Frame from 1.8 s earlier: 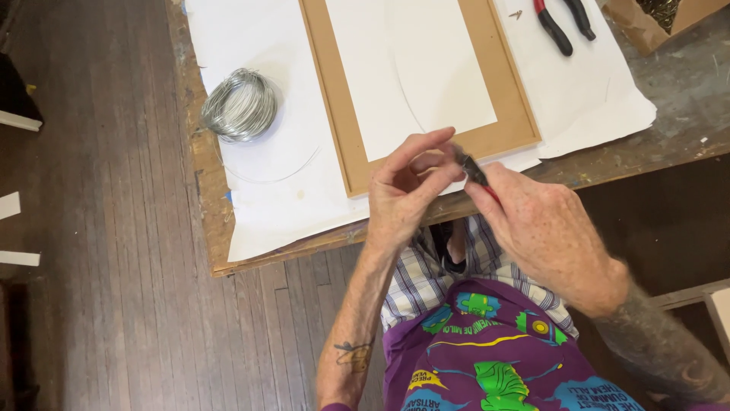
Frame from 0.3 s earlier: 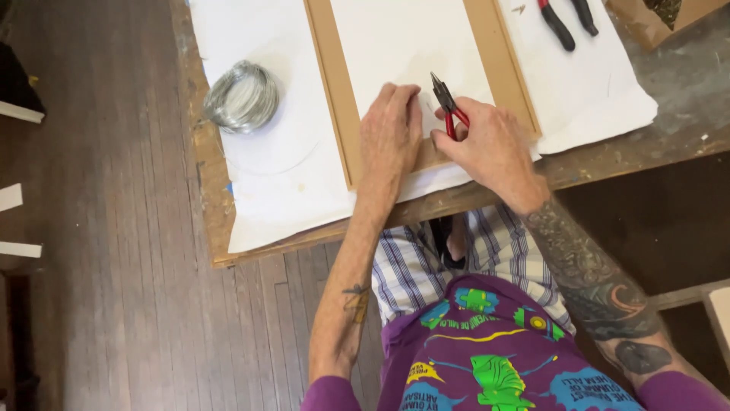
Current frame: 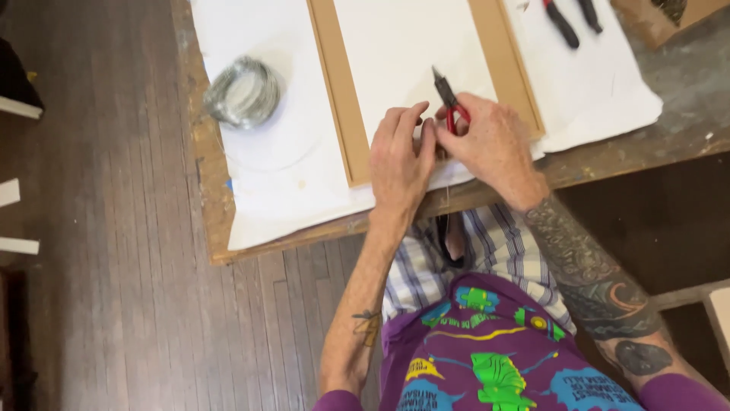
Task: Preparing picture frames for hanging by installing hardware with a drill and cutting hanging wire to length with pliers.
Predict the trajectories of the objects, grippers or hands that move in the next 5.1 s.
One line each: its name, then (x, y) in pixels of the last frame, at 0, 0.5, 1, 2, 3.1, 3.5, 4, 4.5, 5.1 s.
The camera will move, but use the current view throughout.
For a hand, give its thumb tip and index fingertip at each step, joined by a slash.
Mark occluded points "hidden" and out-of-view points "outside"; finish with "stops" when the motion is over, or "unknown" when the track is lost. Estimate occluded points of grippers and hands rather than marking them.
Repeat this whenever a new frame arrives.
small red-handled round-nose pliers: (452, 105) (487, 133) (497, 178) (470, 160) (459, 161) (455, 165) (449, 167) (450, 165) (470, 170)
cut length of thin silver wire: (446, 177) (452, 173) (465, 193) (508, 111) (432, 57) (405, 71) (374, 93) (389, 77) (394, 72)
left hand: (427, 124)/(427, 107) (455, 183)/(440, 173) (462, 182)/(447, 147) (450, 139)/(439, 121) (435, 166)/(434, 154) (443, 166)/(437, 154) (444, 167)/(413, 140) (444, 165)/(424, 137) (447, 165)/(431, 134)
right hand: (435, 133)/(445, 125) (461, 159)/(466, 150) (460, 198)/(470, 195) (435, 141)/(450, 137) (448, 169)/(449, 185) (450, 172)/(454, 180) (446, 175)/(453, 173) (451, 173)/(457, 168) (444, 163)/(475, 181)

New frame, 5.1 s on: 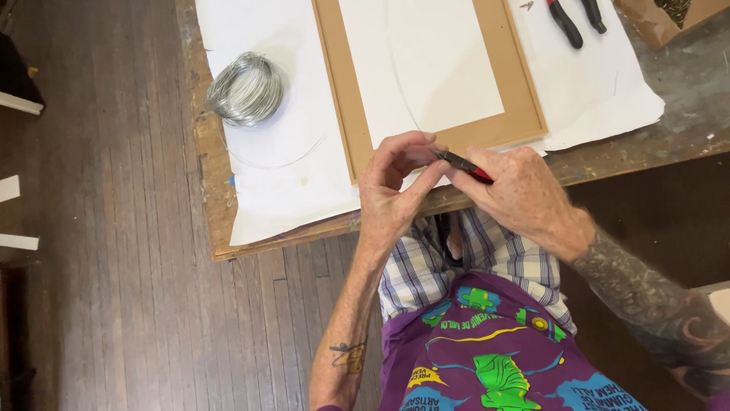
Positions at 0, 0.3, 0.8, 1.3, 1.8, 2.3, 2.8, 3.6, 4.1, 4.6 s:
small red-handled round-nose pliers: (471, 170) (472, 165) (517, 134) (567, 148) (678, 117) outside (603, 114) stops
large pliers with red and black handles: (573, 10) (573, 10) (573, 10) (573, 10) (573, 10) (573, 10) (573, 10) (550, 47) (551, 42) (600, 93)
cut length of thin silver wire: (396, 74) (409, 63) (414, 62) (427, 71) (452, 77) (438, 50) (444, 46) (536, 1) (516, 46) (556, 25)
left hand: (448, 166)/(432, 136) (441, 143)/(443, 129) (436, 141)/(442, 132) (452, 162)/(451, 153) (480, 172)/(476, 166) (457, 160)/(455, 151) (445, 151)/(447, 142) (462, 127)/(474, 112) (446, 112)/(438, 99) (446, 70)/(443, 66)
right hand: (445, 165)/(475, 183) (452, 164)/(471, 183) (466, 159)/(466, 138) (474, 163)/(482, 149) (592, 135)/(597, 134) (720, 76)/outside (572, 70)/(588, 46) (478, 71)/(493, 62) (484, 53)/(494, 33) (546, 77)/(544, 45)

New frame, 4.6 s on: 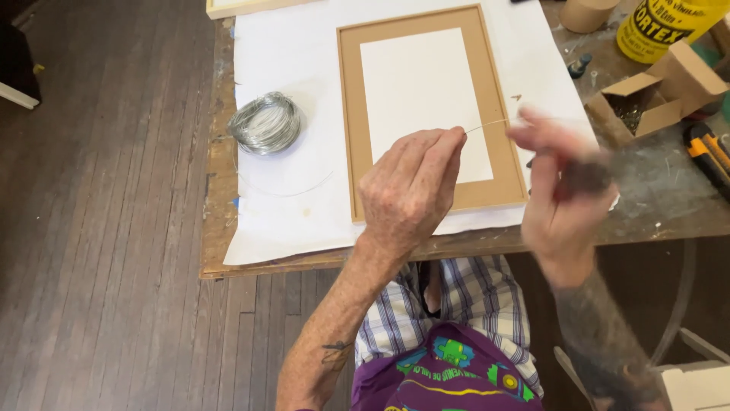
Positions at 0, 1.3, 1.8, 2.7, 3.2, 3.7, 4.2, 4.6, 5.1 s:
large pliers with red and black handles: (576, 175) (527, 157) (535, 171) (509, 146) (546, 54) (529, 102) stops
cut length of thin silver wire: (547, 120) (632, 178) (650, 190) (581, 104) (494, 135) (432, 124) (401, 199) (435, 183) (434, 180)
left hand: (460, 138)/(458, 135) (508, 191)/(515, 177) (527, 204)/(535, 196) (445, 155)/(457, 152) (370, 152)/(369, 148) (342, 153)/(335, 148) (339, 202)/(337, 200) (342, 208)/(339, 201) (347, 211)/(345, 200)
right hand: (536, 156)/(535, 132) (502, 136)/(512, 132) (485, 145)/(507, 144) (494, 142)/(510, 138) (537, 62)/(560, 42) (489, 48)/(479, 79) (427, 206)/(405, 198) (438, 191)/(415, 189) (439, 190)/(416, 194)

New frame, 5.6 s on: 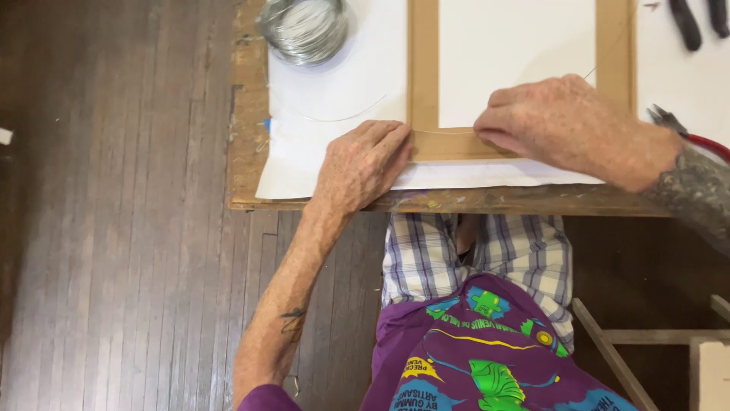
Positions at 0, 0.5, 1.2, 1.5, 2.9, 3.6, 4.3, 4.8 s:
small red-handled round-nose pliers: (689, 137) (689, 137) (689, 137) (689, 137) (689, 137) (689, 137) (725, 132) (630, 165)
cut length of thin silver wire: (525, 114) (538, 164) (571, 124) (574, 126) (570, 131) (635, 0) (647, 19) (665, 80)
left hand: (410, 144)/(407, 132) (412, 144)/(408, 134) (411, 146)/(407, 132) (411, 145)/(410, 130) (414, 144)/(412, 130) (597, 136)/(595, 74) (619, 142)/(633, 101) (647, 174)/(674, 114)
right hand: (490, 139)/(490, 129) (606, 155)/(592, 139) (636, 126)/(632, 116) (639, 126)/(648, 127) (642, 120)/(650, 125) outside (718, 136)/(721, 125) (625, 180)/(619, 138)

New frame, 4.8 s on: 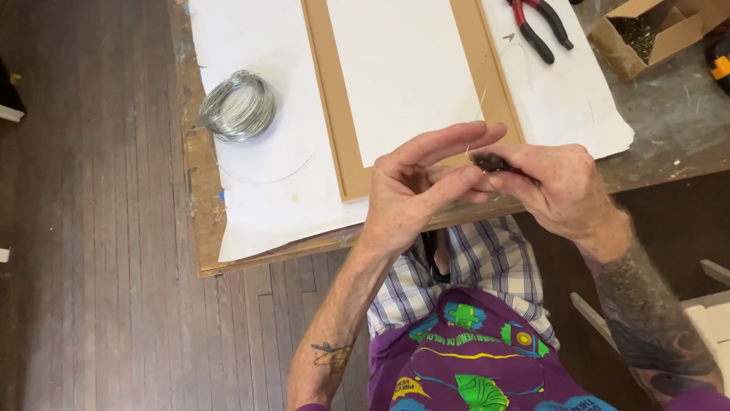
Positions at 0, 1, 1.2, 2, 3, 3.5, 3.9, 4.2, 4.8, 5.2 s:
small red-handled round-nose pliers: (502, 167) (485, 157) (480, 161) (440, 167) (421, 162) (419, 164) (432, 187) (422, 180) (419, 164) (424, 164)
cut length of thin silver wire: (481, 103) (516, 79) (499, 57) (538, 170) (539, 187) (583, 201) (564, 216) (540, 200) (570, 207) (635, 211)
left hand: (477, 176)/(483, 129) (490, 168)/(480, 143) (492, 166)/(503, 157) (449, 173)/(469, 174) (431, 162)/(435, 180) (428, 167)/(432, 181) (440, 187)/(443, 209) (432, 176)/(440, 200) (430, 165)/(434, 184) (419, 164)/(420, 188)
right hand: (494, 180)/(483, 148) (516, 157)/(497, 100) (517, 166)/(508, 91) (455, 125)/(449, 131) (457, 114)/(441, 112) (481, 135)/(471, 123) (452, 121)/(452, 120) (442, 82)/(440, 74) (447, 130)/(441, 113) (458, 149)/(459, 137)

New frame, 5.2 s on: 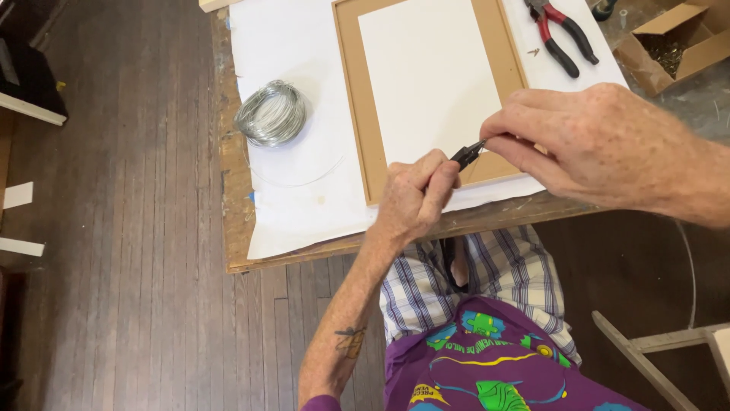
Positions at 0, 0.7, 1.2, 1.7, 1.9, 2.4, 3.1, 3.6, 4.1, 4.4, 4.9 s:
cut length of thin silver wire: (667, 211) (609, 220) (610, 210) (640, 213) (594, 212) (607, 208) (644, 232) (609, 235) (603, 207) (608, 237) (579, 214)
left hand: (450, 165)/(449, 188) (453, 169)/(464, 188) (453, 168)/(461, 188) (454, 169)/(454, 187) (451, 169)/(458, 190) (456, 171)/(462, 193) (452, 166)/(459, 188) (446, 173)/(457, 196) stops
right hand: (490, 149)/(491, 138) (487, 155)/(488, 134) (491, 150)/(494, 123) (492, 155)/(489, 170) (489, 161)/(485, 152) (487, 135)/(489, 160) (492, 146)/(489, 141) (480, 167)/(483, 142) (485, 146)/(487, 151) (487, 150)/(487, 131) (484, 162)/(478, 152)

